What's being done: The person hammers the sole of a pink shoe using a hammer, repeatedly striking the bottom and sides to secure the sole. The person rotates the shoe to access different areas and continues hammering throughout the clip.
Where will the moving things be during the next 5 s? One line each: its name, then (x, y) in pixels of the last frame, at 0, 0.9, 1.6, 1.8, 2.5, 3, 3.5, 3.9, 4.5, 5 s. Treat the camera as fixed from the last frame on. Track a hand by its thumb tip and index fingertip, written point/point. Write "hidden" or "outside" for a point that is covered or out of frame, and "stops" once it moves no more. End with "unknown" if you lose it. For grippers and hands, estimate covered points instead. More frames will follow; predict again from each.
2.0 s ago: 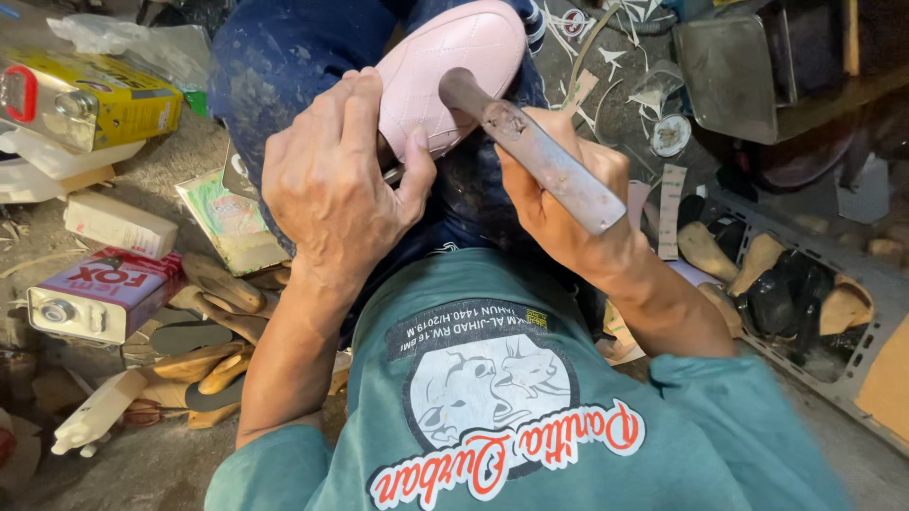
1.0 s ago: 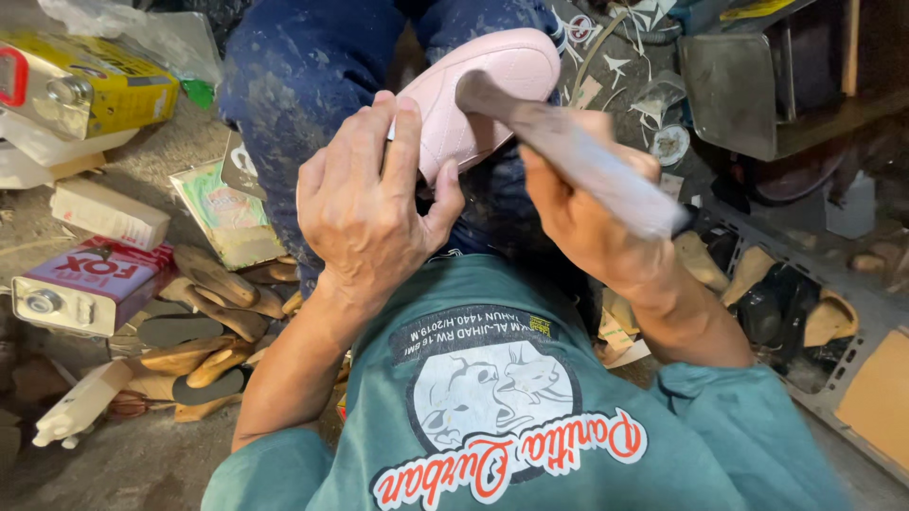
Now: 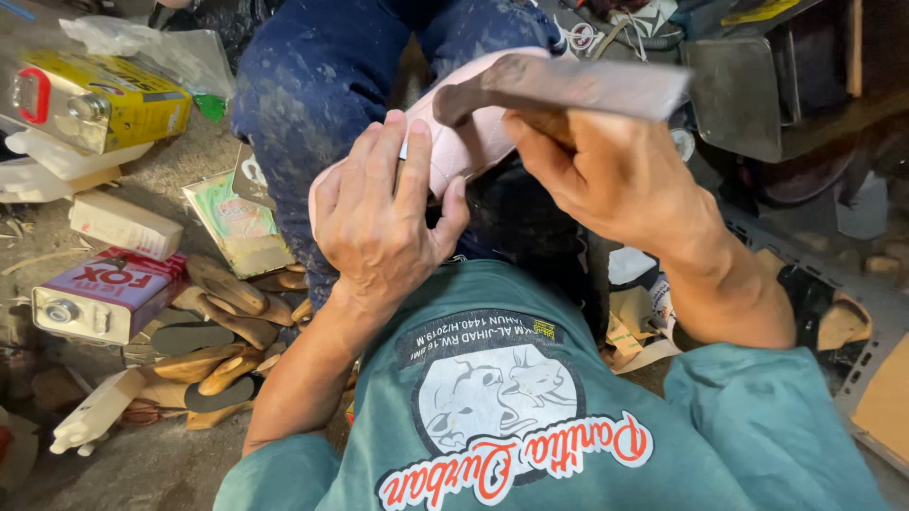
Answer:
pink slip-on shoe on a wooden last: (438, 139) (448, 139) (448, 130) (446, 132) (443, 142) (435, 144) (432, 149) (438, 141) (445, 156) (439, 146)
cobbler's hammer with wooden handle: (547, 85) (658, 207) (618, 191) (661, 217) (610, 175) (561, 106) (522, 84) (566, 177) (626, 235) (685, 182)
left hand: (459, 185)/(423, 134) (425, 159)/(410, 121) (434, 160)/(413, 117) (434, 162)/(413, 117) (439, 169)/(415, 125) (436, 177)/(412, 126) (431, 180)/(411, 130) (427, 168)/(408, 128) (424, 174)/(401, 145) (430, 172)/(404, 131)
right hand: (516, 135)/(530, 97) (578, 208)/(582, 187) (560, 191)/(572, 162) (591, 205)/(622, 189) (580, 152)/(603, 141) (568, 99)/(567, 65) (532, 116)/(544, 108) (540, 193)/(578, 158) (556, 193)/(570, 175) (595, 158)/(648, 162)

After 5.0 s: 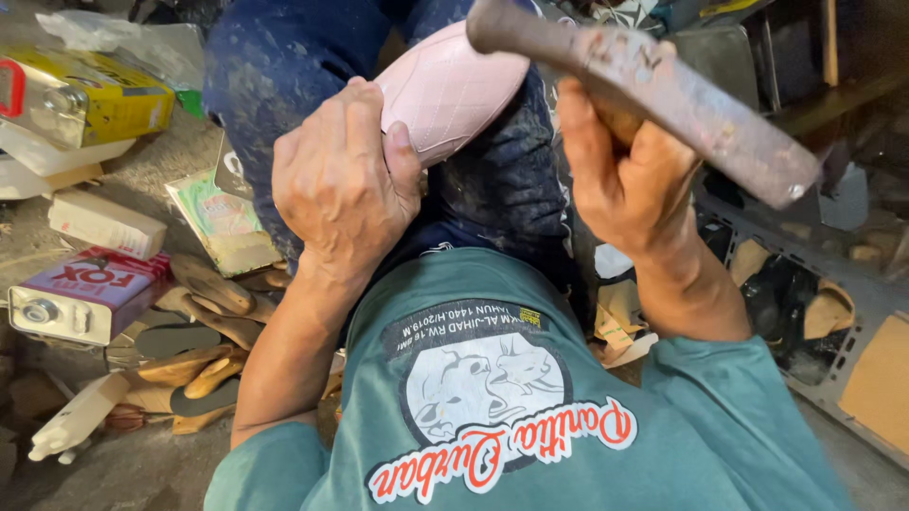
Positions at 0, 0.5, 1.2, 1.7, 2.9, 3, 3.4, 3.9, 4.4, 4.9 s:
pink slip-on shoe on a wooden last: (412, 111) (402, 106) (414, 119) (417, 112) (349, 112) (349, 118) (371, 133) (371, 144) (353, 144) (360, 163)
cobbler's hammer with wooden handle: (636, 82) (533, 136) (544, 159) (551, 178) (515, 232) (535, 218) stops
left hand: (402, 135)/(377, 97) (386, 125)/(370, 105) (395, 134)/(372, 120) (403, 140)/(379, 105) (288, 100)/(371, 62) (284, 102)/(365, 65) (314, 135)/(402, 92) (307, 143)/(359, 100) (333, 170)/(316, 115) (324, 161)/(290, 130)
right hand: (569, 119)/(620, 119) (505, 175)/(523, 148) (507, 163)/(527, 157) (537, 163)/(549, 160) (538, 263)/(575, 269) (569, 259)/(596, 268) (449, 193)/(428, 156) (443, 224)/(431, 171) (497, 209)/(467, 154) (446, 246)/(445, 186)

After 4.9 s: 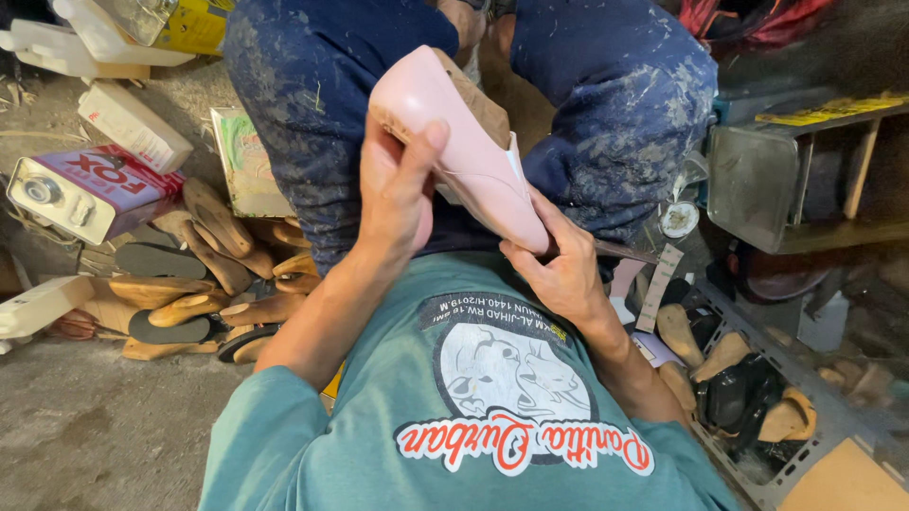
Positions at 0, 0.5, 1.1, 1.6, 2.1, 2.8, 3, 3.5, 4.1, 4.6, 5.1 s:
pink slip-on shoe on a wooden last: (460, 150) (468, 166) (471, 160) (462, 148) (466, 150) (475, 152) (471, 157) (501, 194) (539, 166) stops
cobbler's hammer with wooden handle: (614, 250) (614, 250) (614, 250) (614, 250) (614, 250) (614, 250) (614, 250) (541, 255) (706, 253) (797, 178) (762, 183)
left hand: (439, 138)/(411, 100) (411, 123)/(397, 103) (425, 135)/(394, 101) (414, 112)/(435, 97) (416, 111)/(441, 100) (486, 196)/(405, 72) (487, 213)/(409, 79) (504, 239)/(486, 122) (589, 202)/(555, 103) (579, 202)/(528, 87) (580, 206)/(538, 90)
right hand: (503, 251)/(524, 196) (529, 249)/(526, 216) (544, 243)/(545, 251) (591, 201)/(510, 203) (586, 200)/(509, 208) (513, 243)/(496, 215) (504, 245)/(504, 229) (556, 261)/(558, 259) (661, 277)/(656, 282) (720, 200)/(723, 206) (671, 200)/(679, 170)

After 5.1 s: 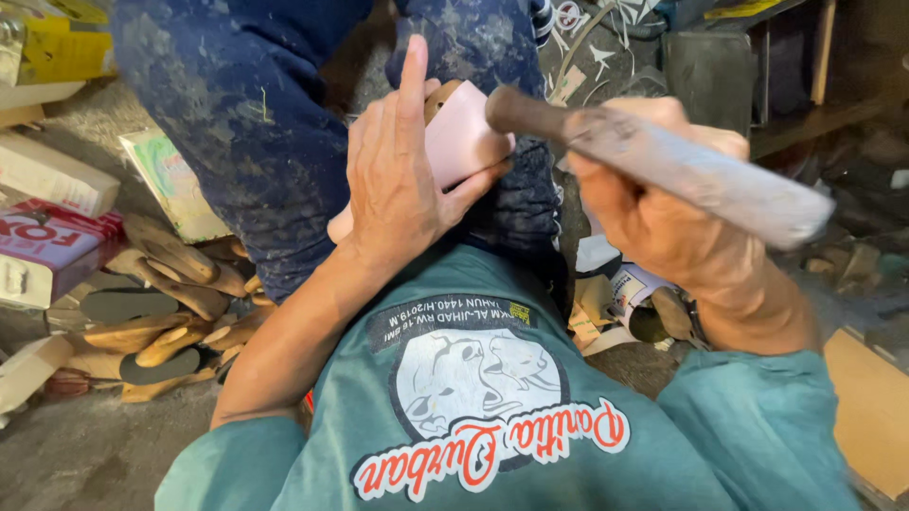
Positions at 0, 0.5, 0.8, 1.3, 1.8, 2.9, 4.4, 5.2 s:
pink slip-on shoe on a wooden last: (443, 149) (439, 147) (439, 146) (395, 189) (352, 210) (320, 198) (407, 130) (424, 91)
cobbler's hammer with wooden handle: (642, 153) (627, 131) (633, 102) (624, 117) (603, 286) (516, 204) (560, 230) (571, 110)
left hand: (505, 176)/(412, 60) (502, 175)/(404, 55) (501, 177)/(400, 53) (434, 241)/(391, 146) (412, 240)/(349, 153) (349, 249)/(294, 152) (407, 182)/(378, 121) (443, 144)/(385, 84)
right hand: (576, 168)/(584, 127) (568, 164)/(573, 125) (590, 138)/(593, 134) (589, 139)/(594, 180) (558, 286)/(560, 227) (487, 215)/(500, 226) (525, 238)/(529, 210) (523, 123)/(544, 112)

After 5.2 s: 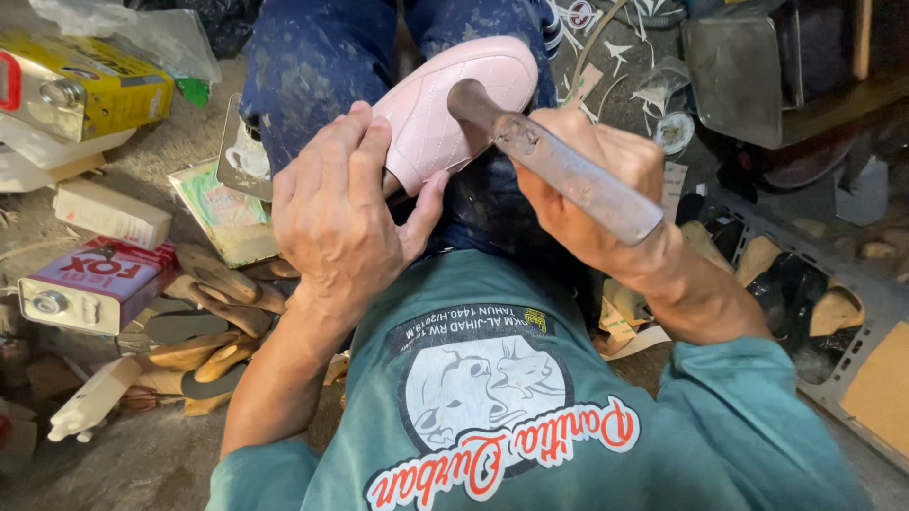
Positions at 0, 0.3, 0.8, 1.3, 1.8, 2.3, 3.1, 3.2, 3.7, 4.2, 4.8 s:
cobbler's hammer with wooden handle: (547, 153) (560, 125) (552, 181) (558, 152) (553, 140) (553, 155) (568, 163) (608, 169) (621, 177) (556, 165) (541, 131)
left hand: (442, 180)/(384, 132) (448, 186)/(391, 140) (421, 178)/(386, 137) (416, 177)/(388, 143) (413, 174)/(384, 142) (413, 168)/(383, 138) (412, 163)/(381, 138) (410, 165)/(379, 140) (417, 168)/(385, 139) (419, 183)/(385, 141) (419, 184)/(383, 138)
right hand: (513, 157)/(535, 142) (512, 140)/(531, 116) (514, 191)/(520, 170) (515, 169)/(524, 138) (511, 168)/(526, 133) (512, 168)/(521, 139) (528, 173)/(544, 158) (559, 175)/(584, 144) (575, 173)/(593, 158) (527, 160)/(531, 145) (494, 151)/(517, 123)

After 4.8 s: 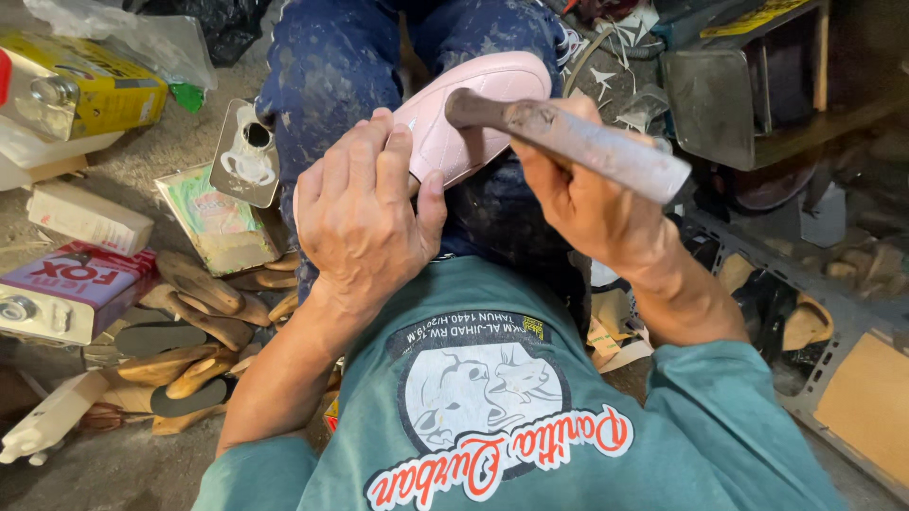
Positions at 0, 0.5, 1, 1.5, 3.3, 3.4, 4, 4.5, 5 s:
pink slip-on shoe on a wooden last: (429, 139) (424, 144) (428, 141) (434, 137) (426, 145) (431, 147) (393, 132) (368, 122) (371, 124)
cobbler's hammer with wooden handle: (557, 133) (542, 124) (574, 95) (587, 163) hidden hidden hidden hidden hidden
left hand: (439, 181)/(403, 137) (435, 183)/(402, 143) (440, 184)/(408, 140) (438, 170)/(406, 135) (376, 236)/(311, 167) (374, 246)/(310, 168) (318, 89)/(399, 41) (286, 93)/(368, 44) (290, 92)/(373, 46)
right hand: (513, 150)/(533, 126) (502, 150)/(502, 113) (529, 126)/(530, 82) (550, 171)/(570, 151) unknown

